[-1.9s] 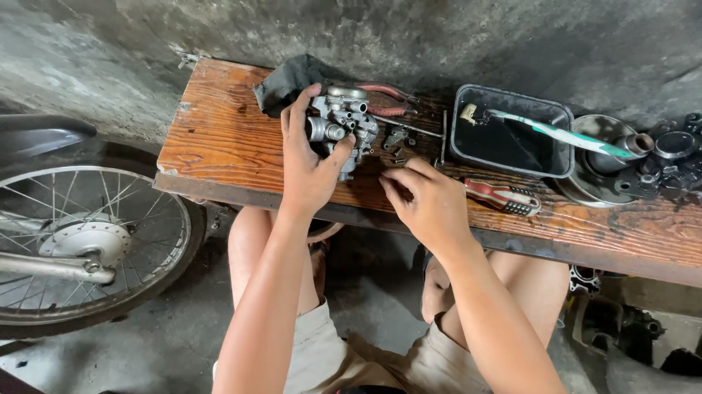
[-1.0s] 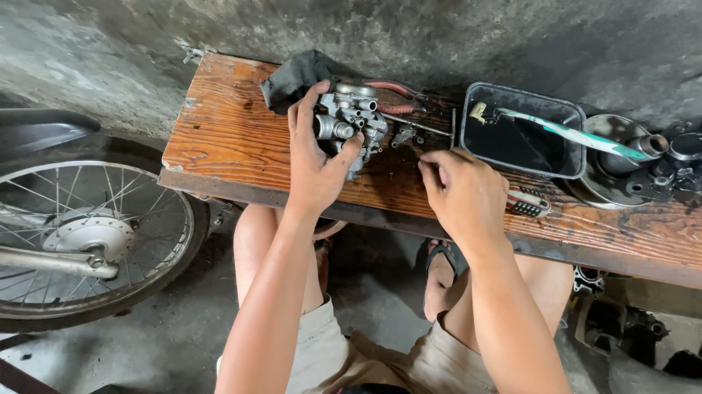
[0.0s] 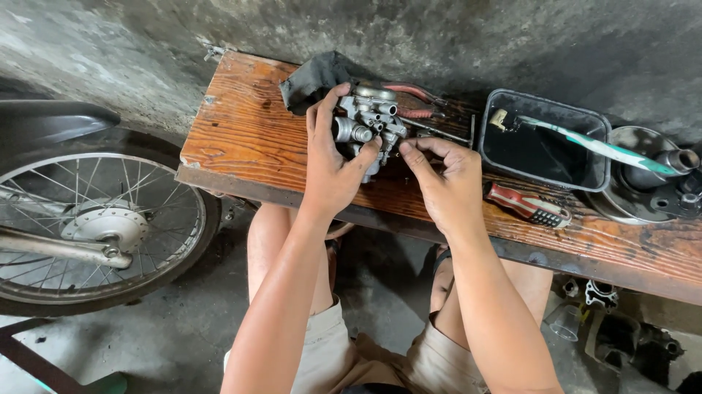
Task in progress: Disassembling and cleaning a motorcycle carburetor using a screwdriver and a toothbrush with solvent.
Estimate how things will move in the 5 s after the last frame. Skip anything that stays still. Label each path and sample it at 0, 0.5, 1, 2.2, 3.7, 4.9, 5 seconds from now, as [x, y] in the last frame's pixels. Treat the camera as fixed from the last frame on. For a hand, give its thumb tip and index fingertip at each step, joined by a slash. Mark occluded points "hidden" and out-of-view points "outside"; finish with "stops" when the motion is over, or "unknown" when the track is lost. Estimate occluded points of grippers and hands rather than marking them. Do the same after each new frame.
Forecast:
silver metal carburetor: [370, 126] [370, 126] [370, 126] [368, 128] [374, 131] [383, 139] [379, 139]
screwdriver with stars-and-stripes handle: [514, 200] [514, 200] [514, 200] [514, 200] [514, 203] [493, 186] [484, 189]
left hand: [376, 139]/[349, 86] [380, 139]/[351, 87] [378, 139]/[351, 87] [378, 152]/[350, 93] [380, 148]/[342, 97] [391, 162]/[371, 107] [389, 154]/[370, 106]
right hand: [403, 144]/[403, 147] [400, 143]/[400, 146] [483, 154]/[480, 153] [403, 146]/[399, 145] [522, 224]/[535, 199] [528, 199]/[522, 184] [517, 197]/[510, 185]

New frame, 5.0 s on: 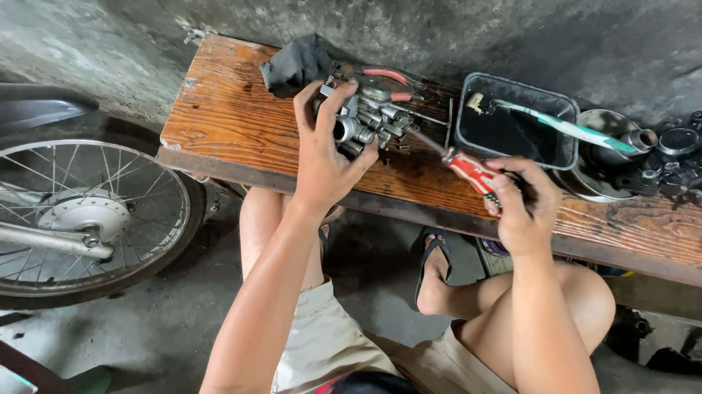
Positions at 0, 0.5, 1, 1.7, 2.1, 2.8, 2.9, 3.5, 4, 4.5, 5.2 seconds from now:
screwdriver with stars-and-stripes handle: [465, 166] [442, 163] [442, 162] [447, 161] [446, 164] [453, 165] stops
left hand: [373, 134]/[353, 84] [371, 137]/[350, 86] [370, 136]/[352, 88] [370, 140]/[362, 87] [370, 142]/[365, 87] [373, 142]/[368, 88] stops
right hand: [499, 177]/[492, 165] [477, 172]/[469, 165] [478, 162]/[465, 159] [488, 171]/[487, 163] [494, 165]/[479, 167] [512, 176]/[509, 156] [504, 183]/[528, 152] [492, 180]/[510, 155] [493, 180]/[511, 153] [487, 184]/[489, 163] [492, 185]/[504, 159]

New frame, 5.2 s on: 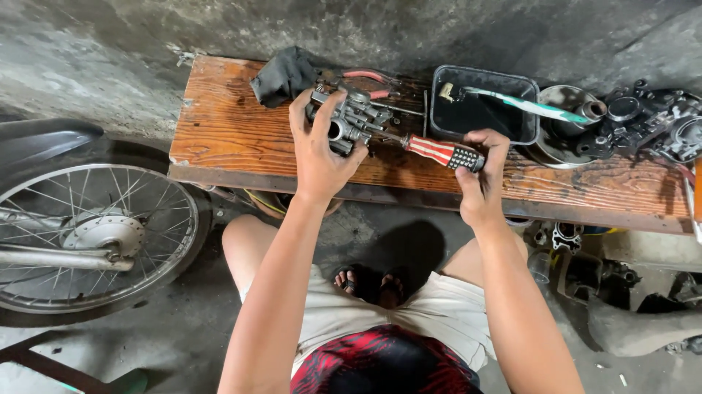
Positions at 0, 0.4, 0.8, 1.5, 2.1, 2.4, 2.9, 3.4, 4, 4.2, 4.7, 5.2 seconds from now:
right hand: [463, 163]/[472, 139] [471, 154]/[466, 145] [459, 161]/[472, 135] [458, 160]/[465, 137] [466, 154]/[463, 142] [469, 152]/[463, 141] [474, 148]/[458, 153] [465, 154]/[467, 141] [460, 162]/[473, 131] [460, 163]/[472, 133] [451, 166]/[450, 133] [470, 154]/[460, 144]

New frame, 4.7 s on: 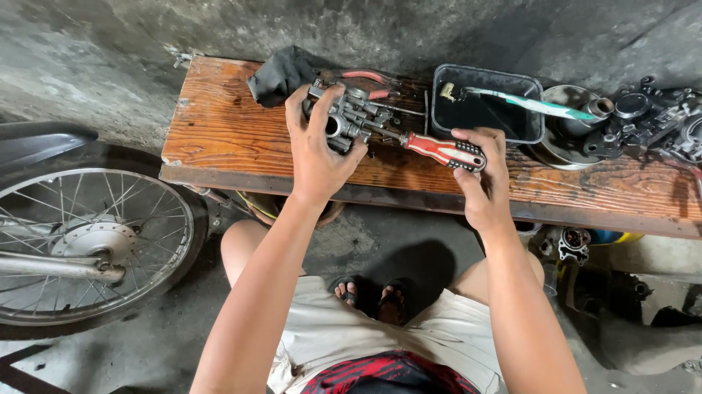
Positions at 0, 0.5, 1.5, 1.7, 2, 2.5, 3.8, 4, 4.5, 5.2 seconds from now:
silver metal carburetor: [349, 117] [349, 118] [347, 116] [349, 115] [347, 115] [332, 112] [334, 113] [337, 114] stops
screwdriver with stars-and-stripes handle: [428, 147] [429, 148] [428, 148] [427, 148] [426, 148] [447, 139] [426, 147] [427, 149] stops
left hand: [356, 138]/[343, 89] [356, 139]/[343, 90] [355, 137]/[342, 91] [355, 137]/[343, 88] [354, 137]/[342, 89] [339, 122]/[314, 78] [344, 130]/[319, 82] [349, 132]/[322, 82] stops
right hand: [454, 167]/[453, 133] [474, 154]/[464, 145] [449, 167]/[459, 142] [456, 161]/[455, 145] [457, 159]/[455, 145] [489, 155]/[484, 135] [458, 158]/[457, 142] [454, 172]/[469, 136] [457, 181]/[468, 141] [465, 159]/[468, 140]

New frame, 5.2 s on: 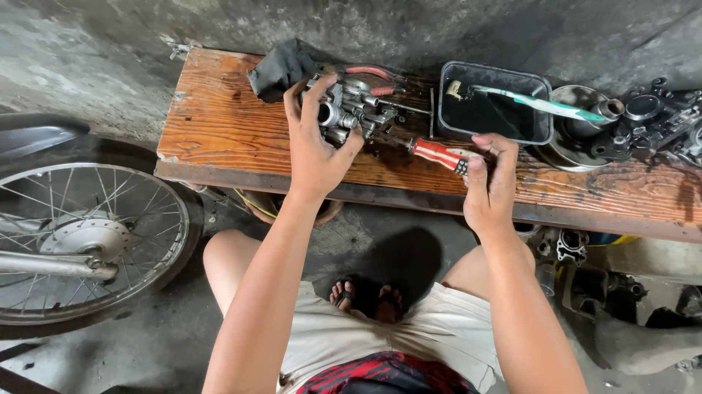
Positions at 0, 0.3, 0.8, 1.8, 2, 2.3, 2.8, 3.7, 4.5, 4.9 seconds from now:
right hand: [476, 161]/[479, 140] [480, 162]/[479, 134] [480, 161]/[482, 135] [465, 169]/[482, 130] [458, 171]/[475, 139] [458, 170]/[484, 130] [459, 170]/[485, 131] [474, 162]/[473, 135] [475, 160]/[485, 129] [468, 161]/[480, 129]

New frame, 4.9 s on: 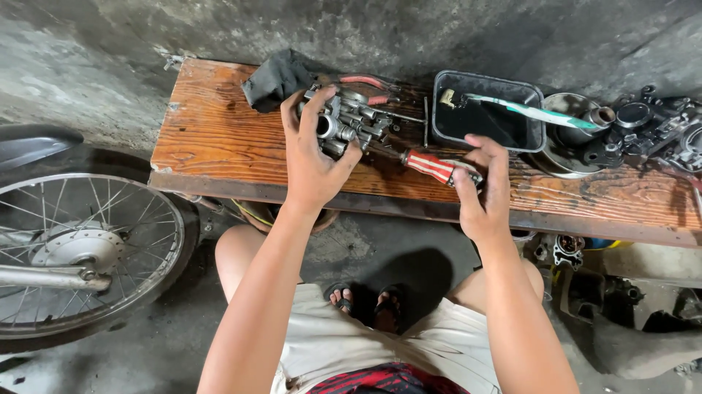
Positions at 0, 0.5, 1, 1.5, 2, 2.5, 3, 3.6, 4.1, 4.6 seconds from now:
screwdriver with stars-and-stripes handle: [427, 163] [426, 163] [428, 164] [426, 165] [427, 162] [428, 162] [428, 162] [426, 161] [427, 160] [458, 160]
right hand: [459, 170]/[470, 138] [449, 181]/[478, 134] [464, 172]/[473, 145] [469, 167]/[464, 145] [451, 174]/[470, 139] [455, 176]/[477, 136] [464, 169]/[466, 141] [458, 172]/[467, 140] [462, 171]/[460, 150] [500, 162]/[501, 143]

